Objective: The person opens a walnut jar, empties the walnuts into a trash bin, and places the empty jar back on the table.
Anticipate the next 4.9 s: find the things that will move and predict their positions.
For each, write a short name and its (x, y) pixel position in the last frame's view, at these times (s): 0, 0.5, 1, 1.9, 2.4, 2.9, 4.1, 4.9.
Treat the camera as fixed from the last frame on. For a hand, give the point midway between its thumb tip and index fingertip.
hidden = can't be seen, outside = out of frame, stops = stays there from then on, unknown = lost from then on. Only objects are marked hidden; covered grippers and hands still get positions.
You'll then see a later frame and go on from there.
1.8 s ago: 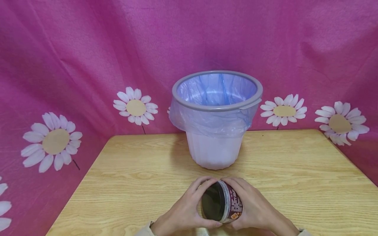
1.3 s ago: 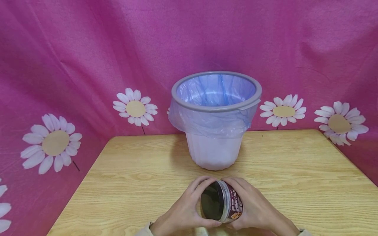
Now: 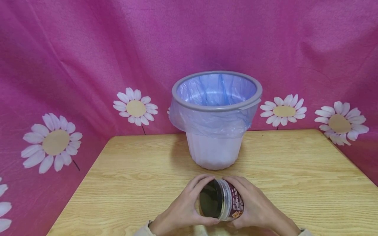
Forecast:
clear walnut jar with maroon label: (231, 200) (232, 198) (233, 197) (233, 195) (234, 195) (234, 194) (235, 191) (235, 190)
round black jar lid: (211, 199) (210, 199) (210, 199) (210, 200) (210, 200) (210, 203) (208, 206) (205, 206)
right hand: (226, 197) (227, 195) (227, 194) (229, 192) (230, 192) (230, 191) (233, 188) (234, 188)

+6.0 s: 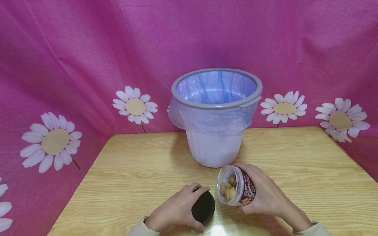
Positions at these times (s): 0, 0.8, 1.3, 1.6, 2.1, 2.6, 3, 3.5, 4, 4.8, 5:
clear walnut jar with maroon label: (236, 186) (237, 184) (237, 185) (237, 185) (238, 183) (240, 181) (240, 179) (241, 179) (241, 179) (246, 172) (249, 168)
round black jar lid: (203, 208) (202, 216) (201, 216) (201, 216) (198, 215) stops
left hand: (209, 203) (210, 212) (211, 212) (212, 211) (197, 171) (173, 130) (170, 107) (180, 98) stops
right hand: (236, 183) (236, 181) (236, 181) (236, 182) (238, 180) (239, 178) (240, 178) (241, 178) (241, 178) (246, 172) (247, 167)

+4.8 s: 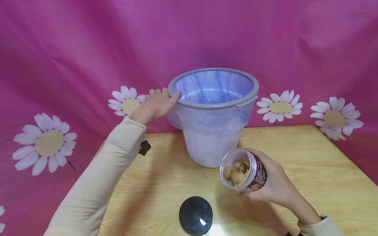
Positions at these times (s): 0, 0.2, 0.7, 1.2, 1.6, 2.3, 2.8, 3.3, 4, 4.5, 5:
clear walnut jar with maroon label: (243, 171) (246, 167) (246, 162) (250, 159) (249, 157) (254, 149) (257, 143) (260, 137) (260, 127) (262, 122) (267, 120)
right hand: (243, 171) (244, 167) (245, 162) (248, 159) (246, 157) (250, 151) (255, 145) (256, 139) (257, 130) (260, 124) (264, 123)

